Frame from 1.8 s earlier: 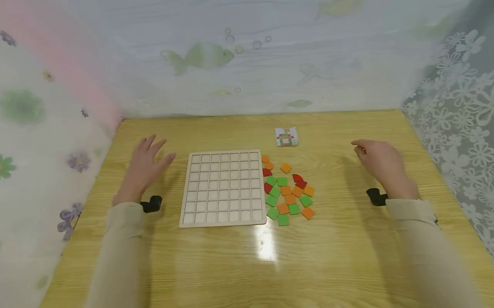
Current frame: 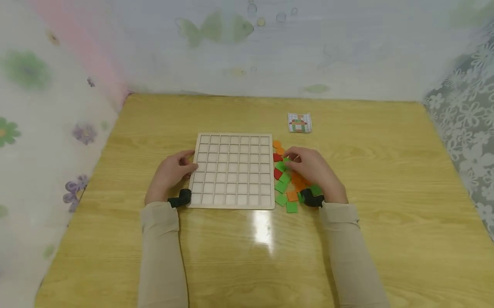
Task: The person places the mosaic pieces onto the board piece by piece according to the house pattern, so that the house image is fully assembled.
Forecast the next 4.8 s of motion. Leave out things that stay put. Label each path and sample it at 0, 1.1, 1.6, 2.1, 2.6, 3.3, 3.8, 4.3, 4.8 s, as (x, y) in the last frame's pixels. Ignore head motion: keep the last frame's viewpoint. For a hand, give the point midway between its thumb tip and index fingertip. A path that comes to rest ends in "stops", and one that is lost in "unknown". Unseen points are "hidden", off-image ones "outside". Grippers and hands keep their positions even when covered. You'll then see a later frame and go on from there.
green square tile: (286, 160) (226, 185) (209, 192) (206, 199) stops
right hand: (282, 162) (222, 180) (208, 190) (205, 197) (204, 195) (221, 184) (237, 174) (257, 168) (271, 164)

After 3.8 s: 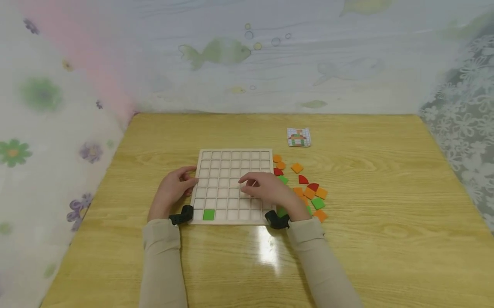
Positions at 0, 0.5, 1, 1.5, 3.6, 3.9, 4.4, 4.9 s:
green square tile: (283, 181) (283, 181) (282, 181) (282, 181) (224, 197) (213, 200) (209, 204) (209, 204)
right hand: (238, 186) (257, 180) (271, 176) (281, 180) (221, 193) (211, 197) (208, 201) (207, 199)

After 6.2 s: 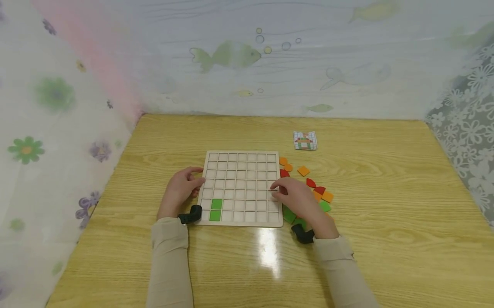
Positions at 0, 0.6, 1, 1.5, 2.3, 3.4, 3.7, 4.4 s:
green square tile: (292, 196) (292, 196) (292, 196) (293, 196) (281, 192) (239, 195) (230, 192) (218, 192)
right hand: (269, 193) (288, 193) (289, 197) (292, 197) (279, 191) (235, 191) (228, 188) (217, 188)

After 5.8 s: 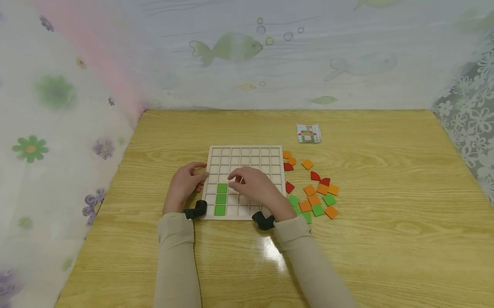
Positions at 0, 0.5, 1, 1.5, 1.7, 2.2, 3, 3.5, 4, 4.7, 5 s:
orange square tile: (310, 190) (310, 190) hidden hidden hidden (309, 190) (307, 187) (291, 188) (271, 189) (246, 198) (239, 201)
right hand: (227, 183) (243, 183) (264, 182) (288, 183) (299, 185) (306, 190) (303, 187) (288, 190) (265, 188) (241, 197) (234, 200)

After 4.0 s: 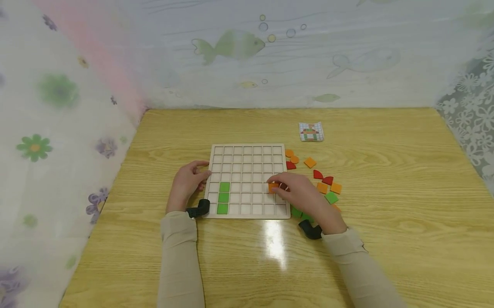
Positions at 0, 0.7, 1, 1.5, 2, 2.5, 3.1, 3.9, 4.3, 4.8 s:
orange square tile: (273, 187) (248, 196) (241, 199) (234, 205) stops
right hand: (267, 187) (243, 196) (236, 198) (230, 202) (230, 204) (232, 200) (258, 182) (295, 166) (304, 163) (304, 164)

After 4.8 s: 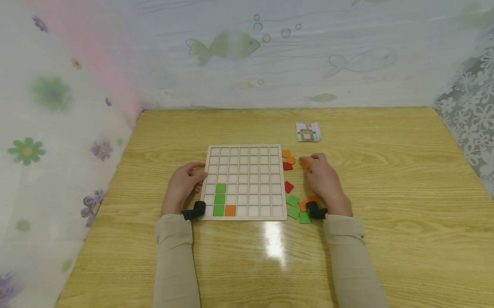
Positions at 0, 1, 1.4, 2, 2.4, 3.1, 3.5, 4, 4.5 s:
orange square tile: (306, 164) (304, 169) (292, 172) (269, 183) (260, 187) (240, 209) stops
right hand: (300, 164) (301, 169) (290, 169) (269, 181) (260, 187) (240, 207) (239, 207) (239, 199) (255, 195)

